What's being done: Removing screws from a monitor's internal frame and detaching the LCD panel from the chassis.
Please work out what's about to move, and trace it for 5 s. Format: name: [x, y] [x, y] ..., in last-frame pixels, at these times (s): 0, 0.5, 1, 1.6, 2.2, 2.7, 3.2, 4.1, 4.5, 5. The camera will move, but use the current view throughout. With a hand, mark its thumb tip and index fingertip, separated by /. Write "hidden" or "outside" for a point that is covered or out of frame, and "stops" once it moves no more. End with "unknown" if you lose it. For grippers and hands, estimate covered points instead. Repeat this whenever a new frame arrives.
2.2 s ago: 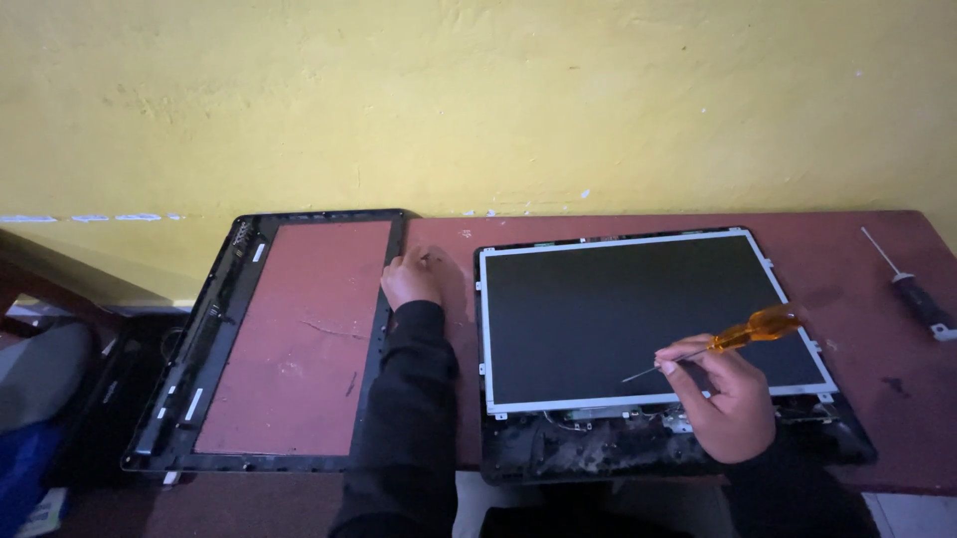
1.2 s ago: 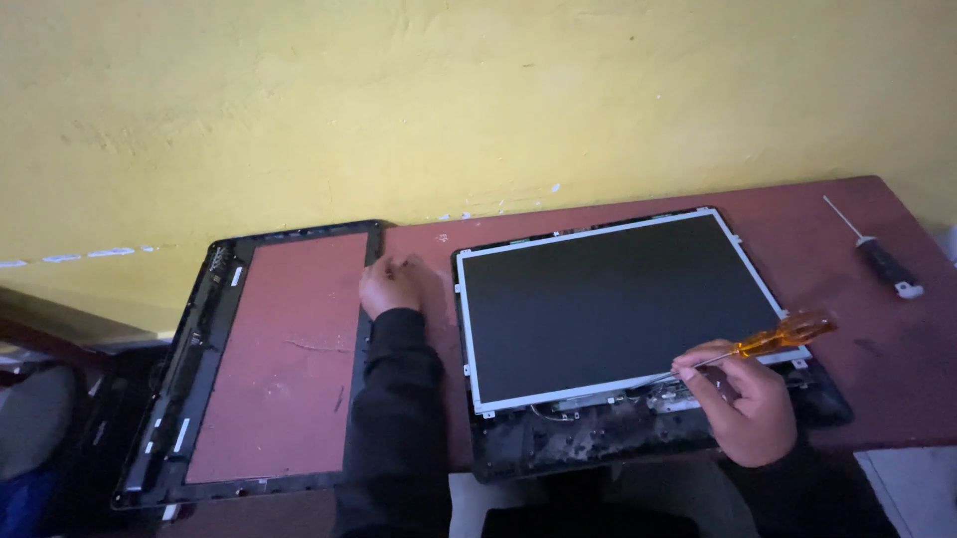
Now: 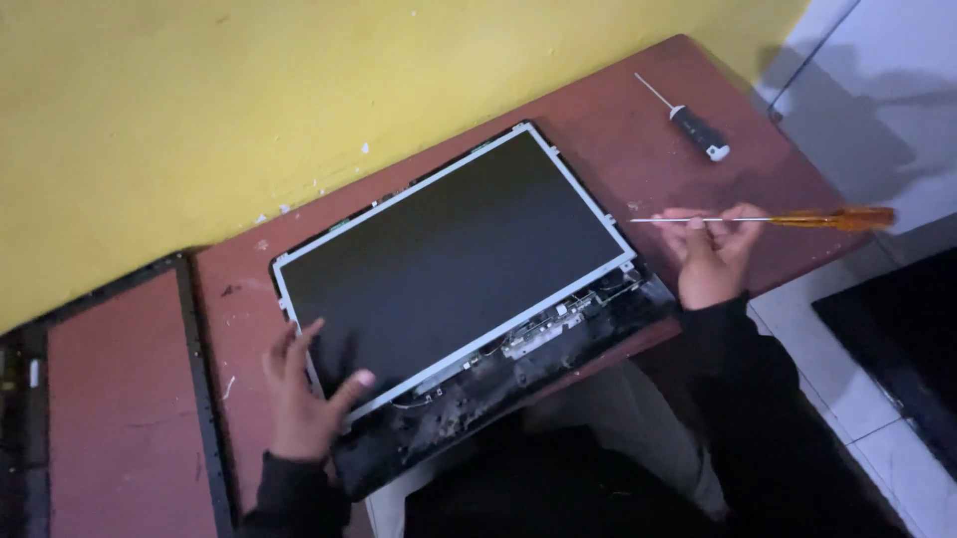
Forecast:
orange-handled screwdriver: [778, 220] [748, 231] [716, 272] [670, 213] [638, 212] [609, 196] [597, 192] stops
silver-framed LCD panel: [446, 272] [449, 267] [419, 301] [405, 308] [395, 314] stops
black monitor chassis: [505, 377] [509, 374] [481, 412] [473, 419] [572, 366] stops
left hand: [366, 375]/[322, 323] [358, 382]/[310, 341] [311, 422]/[280, 388] [386, 414]/[368, 380] [478, 333]/[475, 314] [589, 258]/[585, 255] [589, 259]/[583, 252] [591, 259]/[574, 247] [586, 251]/[589, 240] [593, 254]/[589, 231]
right hand: [695, 218]/[723, 218] [675, 226]/[706, 232] [640, 273]/[672, 274] [611, 241]/[622, 236] [591, 239]/[602, 236] [587, 236]/[585, 228] [591, 191]/[588, 161] [580, 216]/[566, 210] stops

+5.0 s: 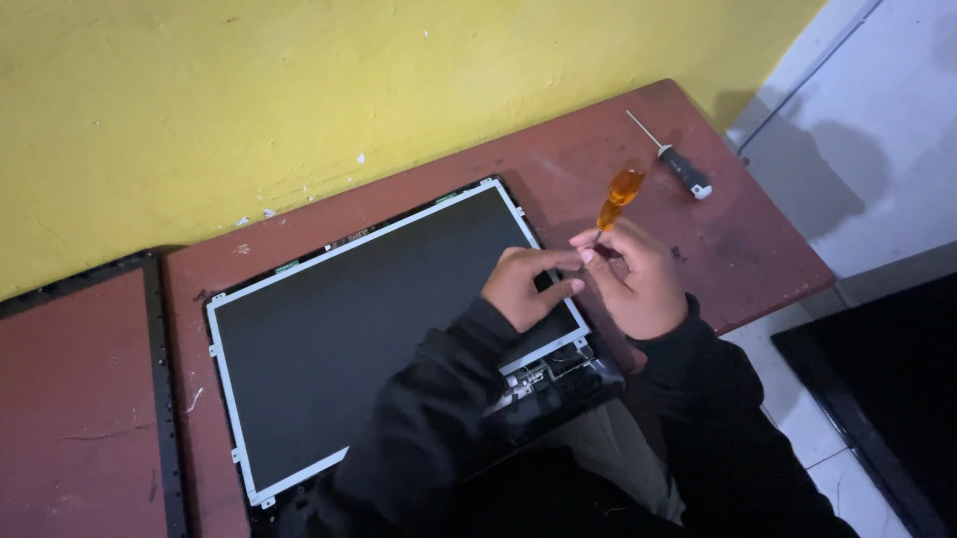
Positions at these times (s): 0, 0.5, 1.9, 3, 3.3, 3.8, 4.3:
orange-handled screwdriver: [604, 224] [614, 230] [612, 221] [629, 223] [679, 211] [634, 258] [686, 254]
left hand: [593, 282]/[591, 259] [589, 283]/[580, 265] [584, 278]/[588, 273] [568, 291]/[568, 282] [525, 271]/[526, 273] [266, 384]/[268, 380] [201, 316]/[194, 316]
right hand: [586, 248]/[575, 240] [586, 251]/[573, 240] [585, 253]/[572, 238] [589, 250]/[577, 240] [645, 248]/[626, 245] [634, 289]/[622, 306] [678, 284]/[663, 302]

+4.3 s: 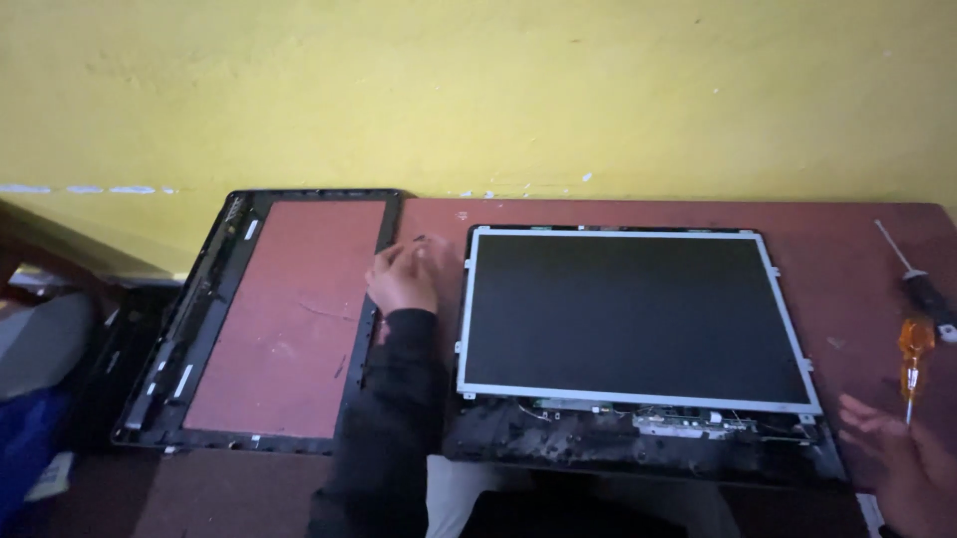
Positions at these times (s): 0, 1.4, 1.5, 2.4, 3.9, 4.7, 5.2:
orange-handled screwdriver: [911, 386] [920, 391] [946, 404] outside outside [915, 363] [927, 367]
left hand: [422, 254]/[414, 251] [423, 238]/[427, 239] [424, 241]/[429, 232] [428, 295]/[435, 275] [846, 410]/[853, 407] [864, 419]/[836, 396] [860, 439]/[849, 389]
right hand: [888, 413]/[858, 425] [896, 417]/[859, 421] [922, 429]/[882, 435] [934, 433]/outside [930, 378]/outside [870, 375]/[873, 365] [886, 376]/[881, 361]

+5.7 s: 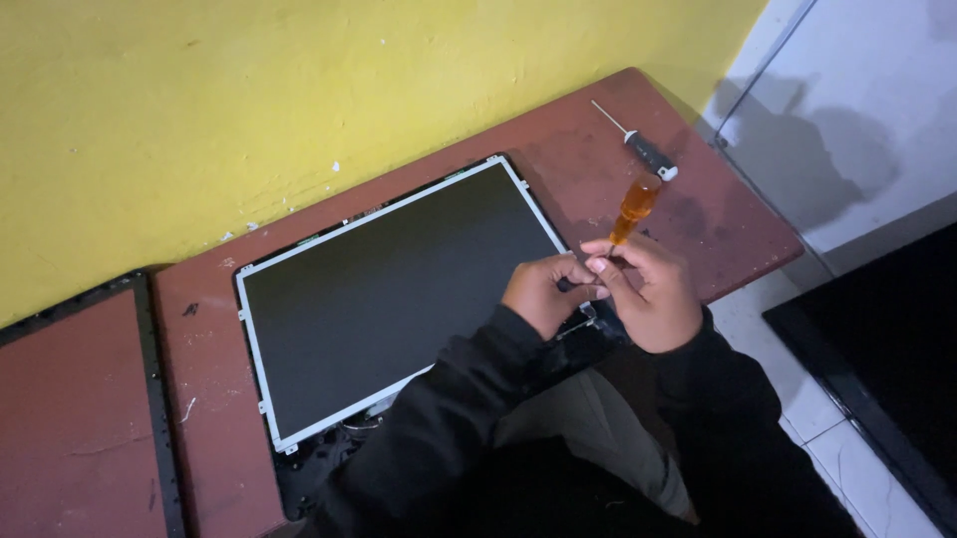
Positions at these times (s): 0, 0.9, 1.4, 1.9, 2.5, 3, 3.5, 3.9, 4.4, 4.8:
orange-handled screwdriver: [619, 236] [625, 230] [617, 232] [622, 235] [633, 240] [685, 219] [651, 234] [619, 238] [605, 227] [595, 225]
left hand: [612, 292]/[599, 280] [611, 309]/[596, 257] [600, 291]/[596, 281] [603, 290]/[606, 281] [574, 303]/[573, 281] [508, 297]/[508, 294] [182, 312]/[187, 306] [192, 307]/[199, 309] [205, 298]/[195, 295] [200, 318]/[191, 302]
right hand: [598, 256]/[586, 245] [602, 254]/[589, 243] [596, 253]/[581, 244] [598, 254]/[586, 241] [609, 258]/[593, 245] [639, 247]/[631, 224] [648, 262]/[644, 247] [627, 253]/[630, 248] [602, 251]/[612, 237] [541, 311]/[535, 292]

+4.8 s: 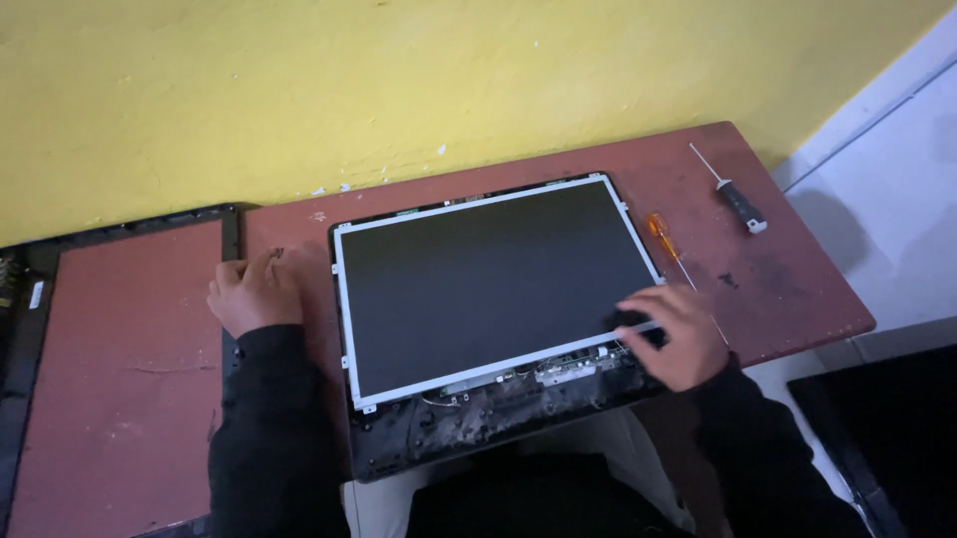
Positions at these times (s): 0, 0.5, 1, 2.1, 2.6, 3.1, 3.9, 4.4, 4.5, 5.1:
silver-framed LCD panel: [493, 285] [493, 285] [497, 279] [501, 268] [507, 195] [494, 181] [483, 195] [482, 197] [483, 197] [501, 197]
thin backlight cable: hidden hidden hidden hidden [580, 263] [580, 263] [668, 204] [672, 215] [676, 217] [619, 289]
left hand: [273, 265]/[270, 247] [339, 299]/[334, 286] [334, 319]/[327, 285] [346, 339]/[309, 289] [329, 242]/[346, 222] [322, 243]/[338, 254] [289, 349]/[319, 317] [299, 308]/[336, 284] [302, 253]/[340, 239] [316, 250]/[360, 229]
right hand: [621, 328]/[621, 308] [572, 348]/[552, 321] [568, 344]/[547, 327] [593, 307]/[582, 293] [583, 179]/[572, 163] [706, 129]/[710, 125] [698, 148]/[710, 144] [715, 144]/[714, 146] [712, 152]/[709, 151] [608, 213]/[618, 199]

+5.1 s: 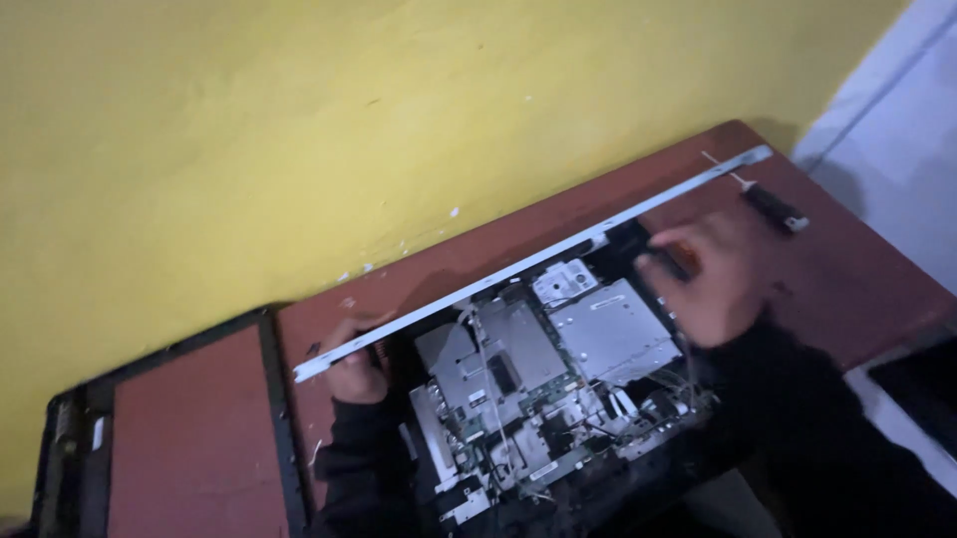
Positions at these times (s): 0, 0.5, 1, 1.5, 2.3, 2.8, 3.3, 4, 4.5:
silver-framed LCD panel: [531, 265] [548, 268] [554, 265] [558, 265] [550, 284] [579, 296] [589, 393] outside outside
thin backlight cable: [685, 351] [665, 386] [647, 418] [629, 450] stops
gray display data cable: [493, 386] [492, 397] [493, 397] [507, 403] [492, 439] stops
left hand: [352, 357]/[390, 318] [358, 368]/[387, 323] [368, 368]/[394, 326] [373, 363]/[397, 325] [367, 372]/[397, 335] [407, 381]/[391, 332] outside/[469, 526] outside outside
right hand: [645, 256]/[654, 241] [461, 310]/[464, 310] [463, 310]/[464, 300] [517, 350]/[524, 330] [604, 257]/[572, 263] [671, 266]/[677, 266] [723, 373]/[653, 354] [656, 393]/[608, 357] [706, 366]/[661, 368]

